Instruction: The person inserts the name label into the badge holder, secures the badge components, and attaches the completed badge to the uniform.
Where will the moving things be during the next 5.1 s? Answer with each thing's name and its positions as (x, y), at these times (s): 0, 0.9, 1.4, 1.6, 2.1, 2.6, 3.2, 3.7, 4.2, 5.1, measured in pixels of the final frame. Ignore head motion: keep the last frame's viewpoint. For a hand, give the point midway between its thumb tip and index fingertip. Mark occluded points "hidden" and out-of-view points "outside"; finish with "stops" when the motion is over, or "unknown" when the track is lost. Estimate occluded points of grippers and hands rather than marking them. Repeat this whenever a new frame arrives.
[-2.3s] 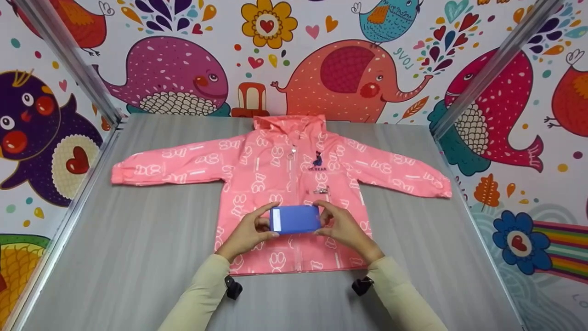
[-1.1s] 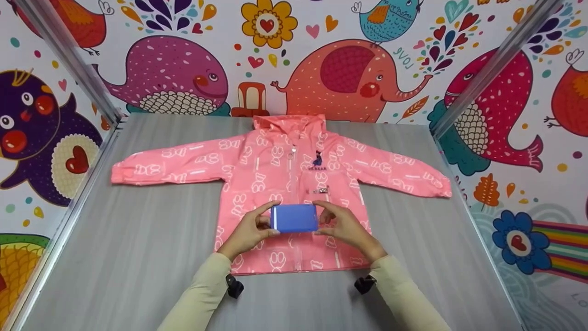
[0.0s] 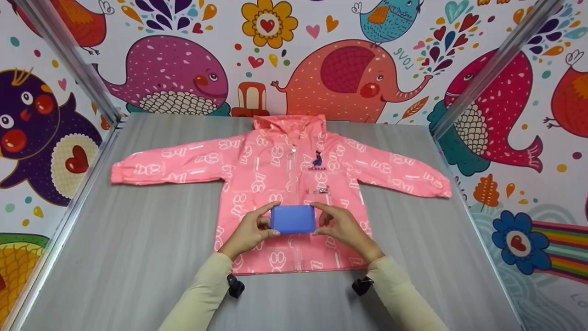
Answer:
blue badge holder with name card: (293, 219) (293, 219) (294, 219) (294, 218) (293, 216) (297, 223) (301, 220) (302, 218) (298, 225) (296, 230)
left hand: (279, 222) (279, 222) (279, 221) (279, 220) (277, 218) (284, 229) (287, 235) (286, 232) (291, 218) (290, 217)
right hand: (310, 223) (311, 223) (311, 223) (311, 223) (311, 221) (315, 218) (317, 213) (316, 207) (311, 213) (329, 196)

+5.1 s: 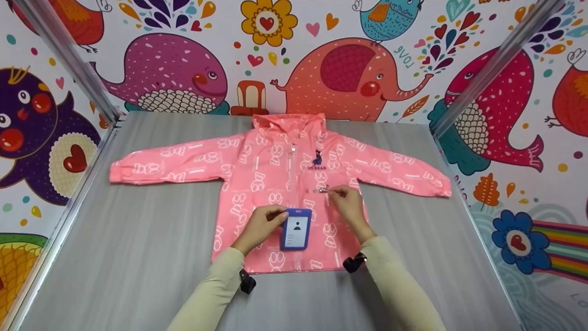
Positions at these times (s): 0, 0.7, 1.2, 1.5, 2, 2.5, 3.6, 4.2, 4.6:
metal badge clip with clear strap: (322, 189) (322, 190) (322, 190) (322, 189) (321, 184) (323, 179) (307, 181) (304, 184) (303, 186)
right hand: (329, 196) (324, 194) (325, 195) (326, 194) (325, 189) (325, 183) (307, 181) (304, 185) (302, 187)

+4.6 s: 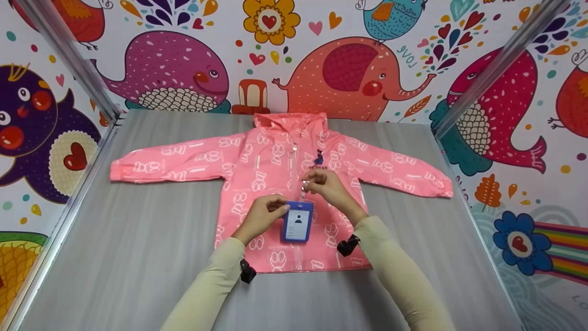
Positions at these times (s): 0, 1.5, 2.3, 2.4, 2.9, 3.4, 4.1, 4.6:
left hand: (289, 209) (293, 207) (299, 206) stops

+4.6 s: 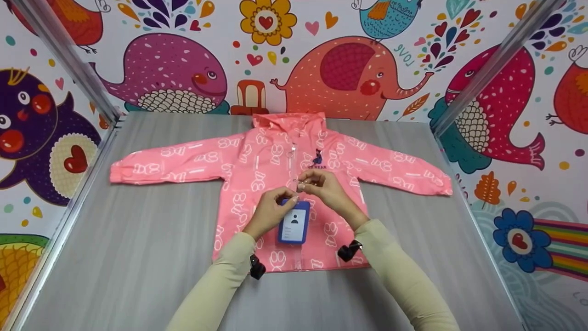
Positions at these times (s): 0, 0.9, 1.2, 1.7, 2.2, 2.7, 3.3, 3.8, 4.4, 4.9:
blue badge holder with name card: (294, 223) (296, 223) (298, 221) (306, 214) (311, 209) (314, 202) (316, 196) (316, 191) (316, 195) (315, 197)
metal badge clip with clear strap: (300, 188) (303, 186) (304, 185) (308, 181) (315, 177) (320, 173) (322, 169) stops
left hand: (298, 203) (300, 203) (302, 201) (307, 195) (312, 190) (308, 179) (309, 169) stops
right hand: (300, 188) (301, 186) (303, 184) (306, 178) (315, 174) (320, 170) (322, 164) (325, 161) (324, 160) (324, 165)

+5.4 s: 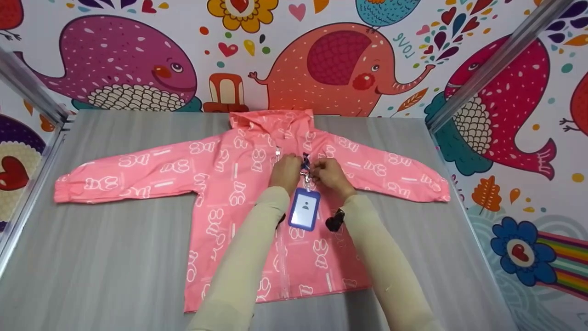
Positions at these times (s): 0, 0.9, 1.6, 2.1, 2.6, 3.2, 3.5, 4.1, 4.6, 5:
right hand: (312, 174) (311, 175) (309, 173) (308, 172) (307, 172) (306, 171) (308, 174) (308, 175) (307, 174) (303, 164)

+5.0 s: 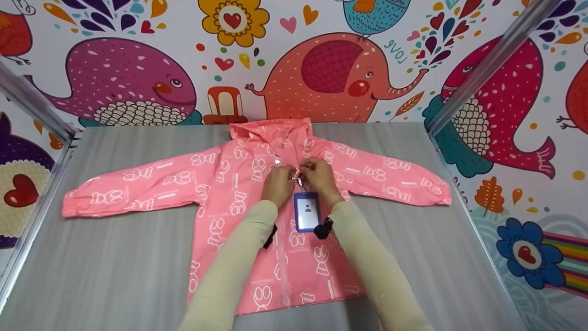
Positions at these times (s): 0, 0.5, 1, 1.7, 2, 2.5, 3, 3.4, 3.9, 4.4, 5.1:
right hand: (301, 171) (303, 175) (306, 177) (305, 181) stops

